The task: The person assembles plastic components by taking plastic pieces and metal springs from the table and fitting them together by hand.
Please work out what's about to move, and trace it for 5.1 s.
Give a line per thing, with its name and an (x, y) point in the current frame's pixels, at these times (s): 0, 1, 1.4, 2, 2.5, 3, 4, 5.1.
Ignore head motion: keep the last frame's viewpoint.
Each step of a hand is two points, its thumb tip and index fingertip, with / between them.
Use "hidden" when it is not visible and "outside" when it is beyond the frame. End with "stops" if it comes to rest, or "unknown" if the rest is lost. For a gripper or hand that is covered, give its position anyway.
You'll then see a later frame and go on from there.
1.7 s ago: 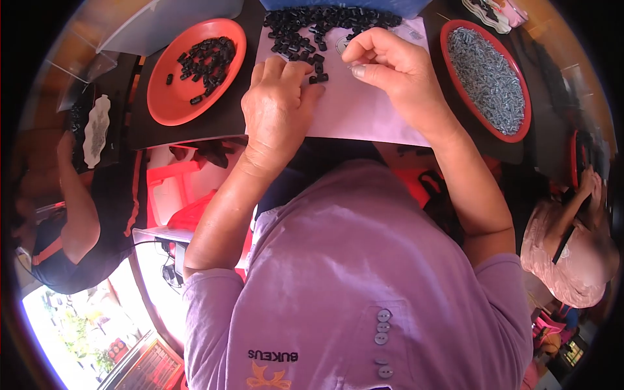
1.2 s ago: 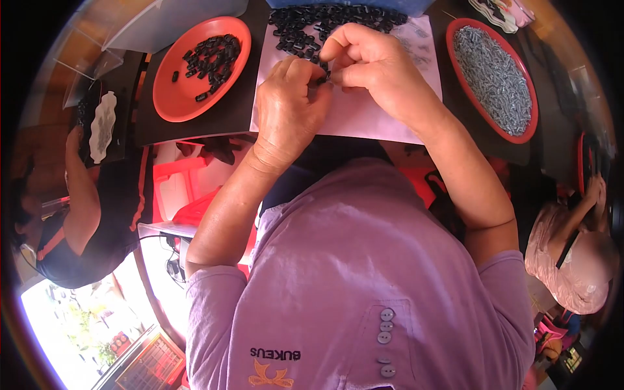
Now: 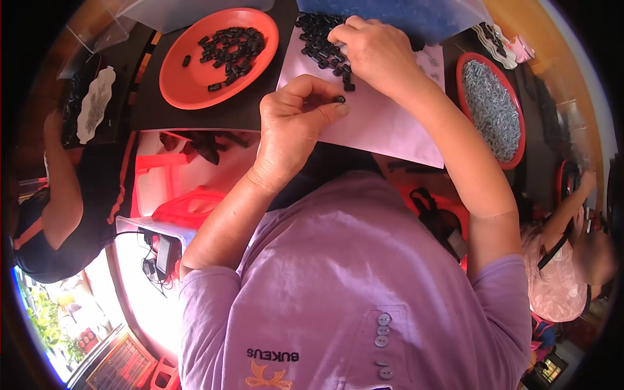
black plastic housing: (339, 99) (323, 48) (334, 56) (335, 58) (349, 63) (348, 81) (341, 79) (333, 80)
black plastic insert: hidden hidden hidden hidden hidden (358, 76) (346, 77) (338, 77)
left hand: (345, 108)/(342, 96) (316, 50)/(322, 48) (324, 56)/(332, 58) (323, 57)/(334, 57) (340, 61)/(345, 58) (347, 85)/(348, 75) (337, 80)/(338, 70) (327, 83)/(329, 82)
right hand: (354, 44)/(344, 42) (325, 103)/(321, 95) (331, 118)/(329, 112) (331, 121)/(331, 116) (362, 89)/(363, 83) (365, 72)/(350, 57) (351, 75)/(341, 61) (344, 73)/(336, 61)

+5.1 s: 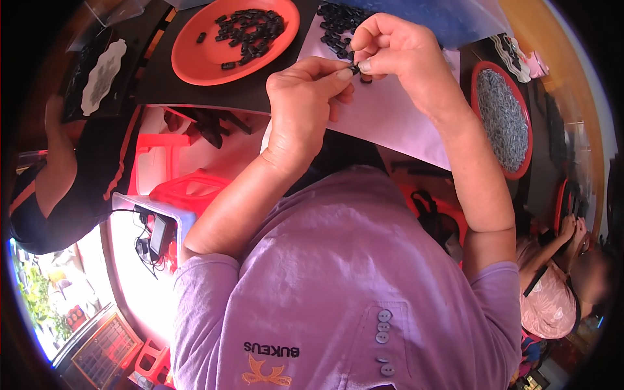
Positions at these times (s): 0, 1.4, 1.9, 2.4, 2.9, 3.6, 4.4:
black plastic insert: (359, 66) (361, 78) (358, 77) (356, 77) (358, 78) (361, 80) hidden
left hand: (346, 71)/(349, 71) (350, 82)/(353, 83) (351, 83)/(353, 85) (349, 85)/(350, 86) (349, 88)/(346, 92) (351, 84)/(354, 86) (349, 93)/(348, 95)
right hand: (366, 62)/(358, 50) (374, 67)/(353, 61) (372, 71)/(356, 64) (358, 81)/(352, 71) (344, 85)/(344, 76) (375, 73)/(356, 69) (366, 79)/(343, 80)

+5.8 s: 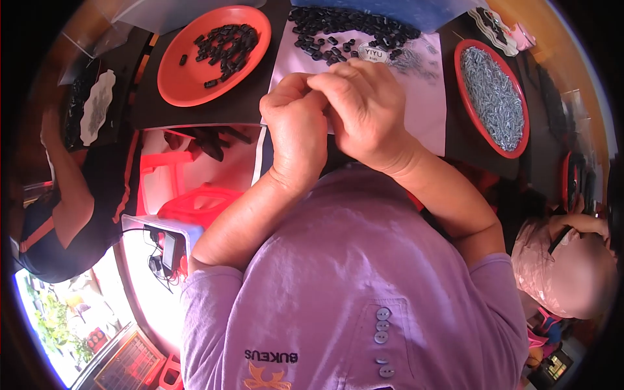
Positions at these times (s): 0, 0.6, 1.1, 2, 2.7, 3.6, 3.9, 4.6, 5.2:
black plastic housing: hidden hidden hidden hidden hidden hidden (360, 42) (394, 62) (360, 63)
small metal spring: hidden hidden (416, 50) (427, 49) (418, 35) (420, 46) (417, 50) (399, 60) hidden
left hand: (324, 94)/(330, 85) (287, 57)/(295, 61) (361, 44)/(357, 34) (360, 45)/(363, 36) (407, 25)/(410, 41) (345, 45)/(339, 41) (359, 42)/(350, 40) (389, 55)/(393, 62) (350, 56)/(357, 65)
right hand: (320, 101)/(322, 81) (382, 64)/(368, 42) (423, 54)/(417, 44) (433, 54)/(429, 45) (424, 38)/(420, 31) (427, 48)/(423, 43) (425, 49)/(420, 45) (405, 64)/(402, 54) (379, 41)/(371, 34)

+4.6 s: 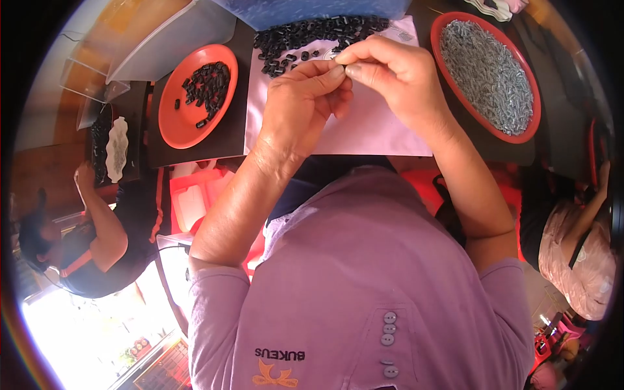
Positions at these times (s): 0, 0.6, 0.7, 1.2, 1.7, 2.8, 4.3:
black plastic housing: (344, 69) (307, 82) (292, 79) (259, 70) (265, 72) (281, 85) (281, 93)
black plastic insert: hidden hidden hidden hidden (290, 63) (276, 82) (281, 89)
left hand: (335, 65)/(345, 69) (293, 80)/(307, 84) (281, 78)/(295, 81) (250, 70)/(263, 73) (256, 75)/(268, 74) (279, 89)/(286, 91) (285, 94)/(289, 95)
right hand: (353, 69)/(346, 60) (324, 51)/(313, 48) (318, 47)/(302, 45) (318, 44)/(306, 43) (299, 59)/(294, 57) (288, 76)/(273, 72) (294, 86)/(258, 92)

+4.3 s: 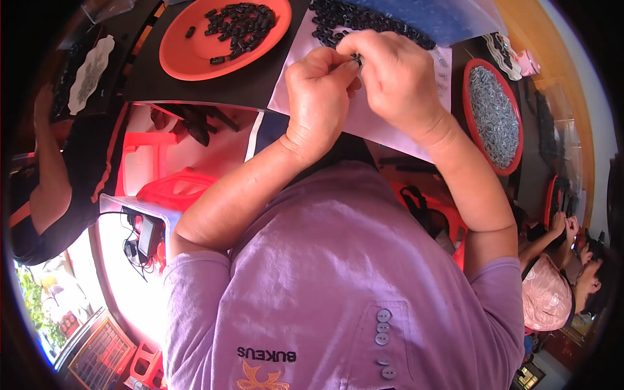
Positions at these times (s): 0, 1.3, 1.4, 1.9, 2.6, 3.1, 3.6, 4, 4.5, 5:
black plastic housing: hidden hidden hidden hidden hidden hidden hidden (416, 57) (413, 61) (410, 76)
small metal spring: hidden hidden hidden (440, 56) (437, 77) (450, 85) (444, 95) (453, 95) (445, 84) (421, 70)
left hand: (354, 63)/(356, 67) (329, 35)/(325, 31) (344, 59)/(343, 53) (402, 74)/(402, 65) (428, 85)/(426, 80) (428, 89)/(426, 82) (436, 92)/(433, 93) (417, 63)/(415, 51) (414, 57)/(408, 53) (407, 71)/(406, 73)
right hand: (375, 61)/(345, 48) (410, 33)/(405, 19) (404, 39)/(400, 28) (447, 60)/(445, 53) (444, 83)/(441, 71) (455, 88)/(457, 76) (453, 98)/(459, 83) (458, 94)/(464, 87) (451, 85)/(456, 77) (431, 75)/(432, 62)

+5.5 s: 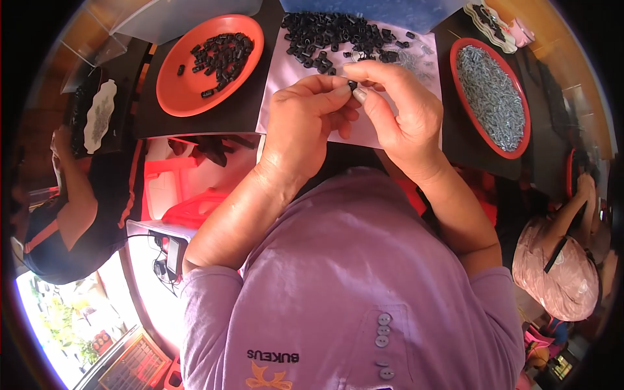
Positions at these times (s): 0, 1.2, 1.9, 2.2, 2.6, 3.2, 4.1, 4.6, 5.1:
black plastic housing: (352, 86) (318, 91) (297, 73) (309, 56) (321, 70) (321, 73) stops
black plastic insert: hidden hidden (320, 47) (301, 109) (326, 60) (324, 67) (325, 72) stops
left hand: (344, 86)/(350, 86) (312, 93)/(320, 94) (289, 75)/(301, 79) (300, 55)/(313, 61) (315, 71)/(323, 74) (313, 74)/(321, 76) (319, 82)/(324, 80) stops
right hand: (374, 89)/(357, 71) (316, 40)/(307, 42) (327, 50)/(318, 41) (312, 106)/(306, 99) (336, 59)/(328, 55) (331, 66)/(325, 63) (332, 67)/(326, 65) (330, 70)/(321, 67) (326, 73)/(322, 67)

